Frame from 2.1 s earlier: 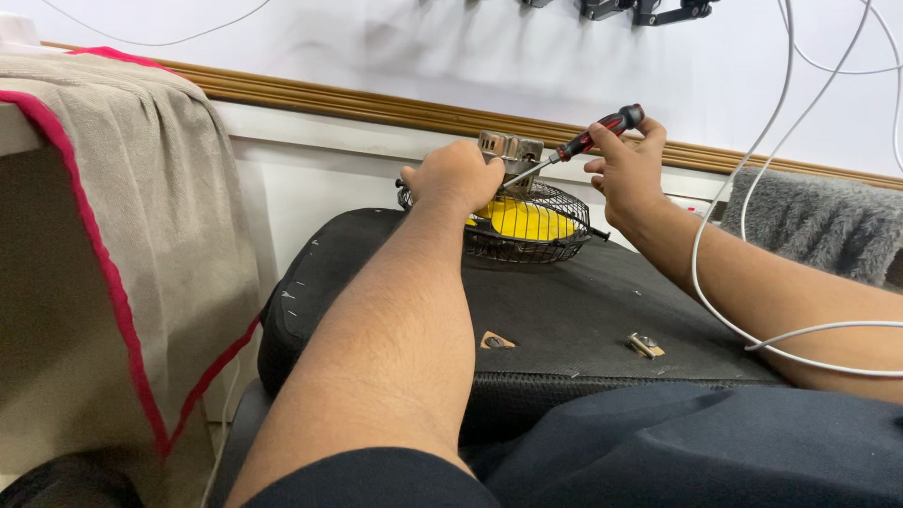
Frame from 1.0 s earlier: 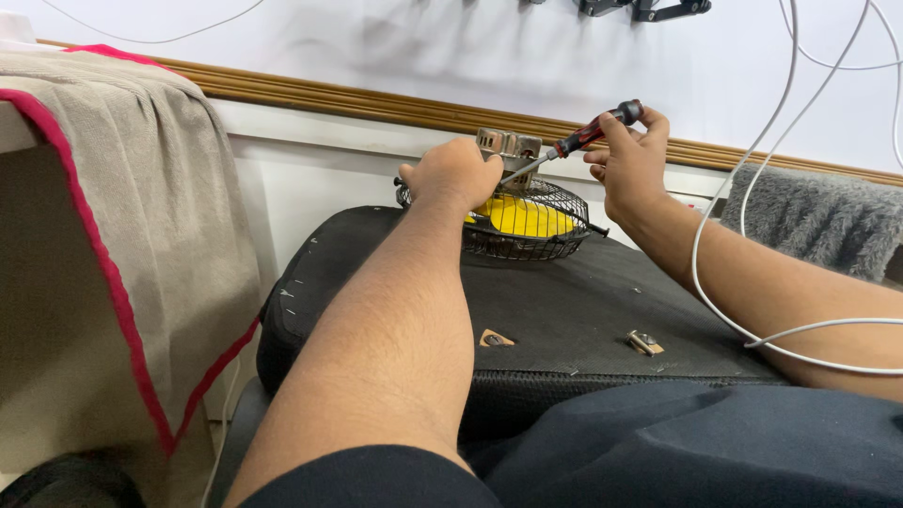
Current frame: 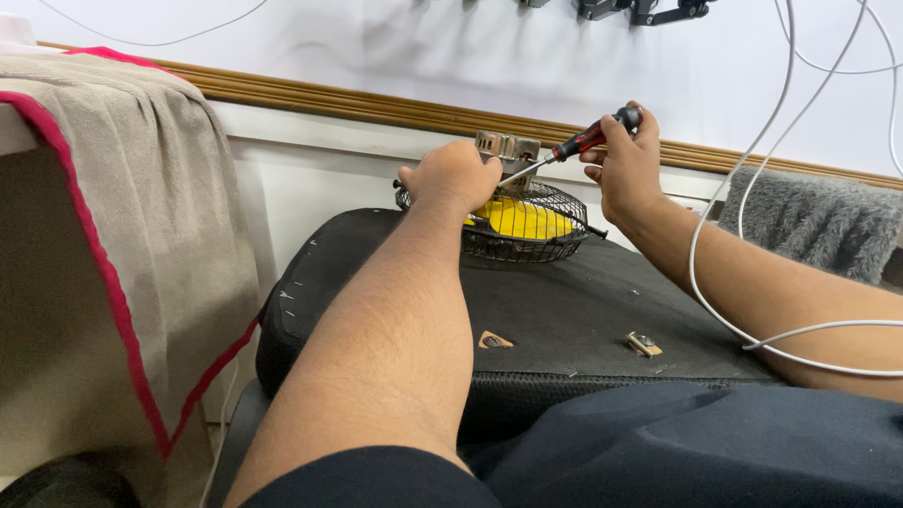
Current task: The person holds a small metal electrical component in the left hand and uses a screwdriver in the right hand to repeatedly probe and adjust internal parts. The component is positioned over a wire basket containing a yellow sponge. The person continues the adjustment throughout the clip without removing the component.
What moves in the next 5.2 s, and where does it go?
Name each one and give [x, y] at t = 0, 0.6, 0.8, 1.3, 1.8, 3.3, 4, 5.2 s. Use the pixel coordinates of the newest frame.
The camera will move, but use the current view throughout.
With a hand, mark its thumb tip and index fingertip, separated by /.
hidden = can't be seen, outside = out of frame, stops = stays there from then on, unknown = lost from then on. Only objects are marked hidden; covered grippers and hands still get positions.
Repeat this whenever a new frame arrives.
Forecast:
right hand: [608, 120]/[626, 105] [598, 122]/[627, 105] [599, 124]/[630, 123] [601, 126]/[613, 122] [599, 132]/[619, 123] [594, 132]/[596, 135] [588, 139]/[598, 141] [610, 131]/[634, 134]

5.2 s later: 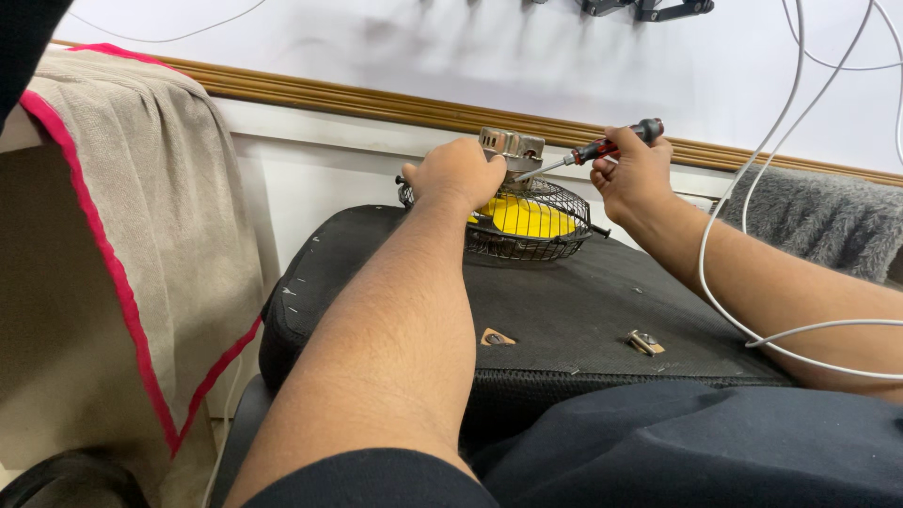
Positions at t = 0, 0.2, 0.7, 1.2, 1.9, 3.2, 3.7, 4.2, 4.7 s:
red and black screwdriver: [588, 151] [589, 148] [591, 138] [591, 137] [586, 141] [577, 139] [599, 133] stops
right hand: [611, 129]/[635, 133] [611, 125]/[640, 123] [618, 112]/[649, 98] [617, 114]/[638, 109] [615, 130]/[617, 121] [599, 122]/[627, 109] [618, 122]/[655, 93] [616, 109]/[660, 78] [613, 116]/[622, 108]

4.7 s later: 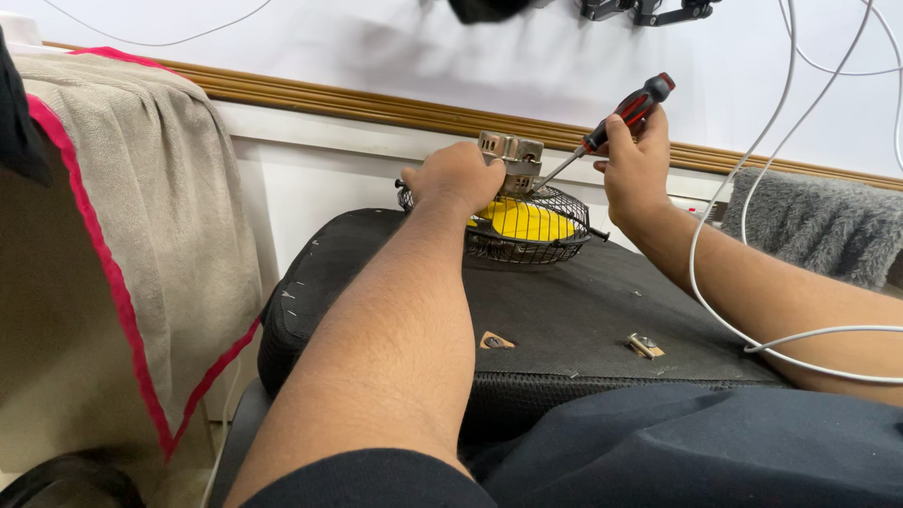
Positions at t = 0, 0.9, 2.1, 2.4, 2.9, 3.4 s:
red and black screwdriver: [602, 134] [597, 127] [618, 126] [603, 131] [586, 146] [587, 148]
right hand: [612, 118]/[622, 111] [601, 125]/[631, 99] [616, 114]/[659, 86] [597, 124]/[636, 90] [580, 138]/[611, 110] [585, 142]/[610, 116]

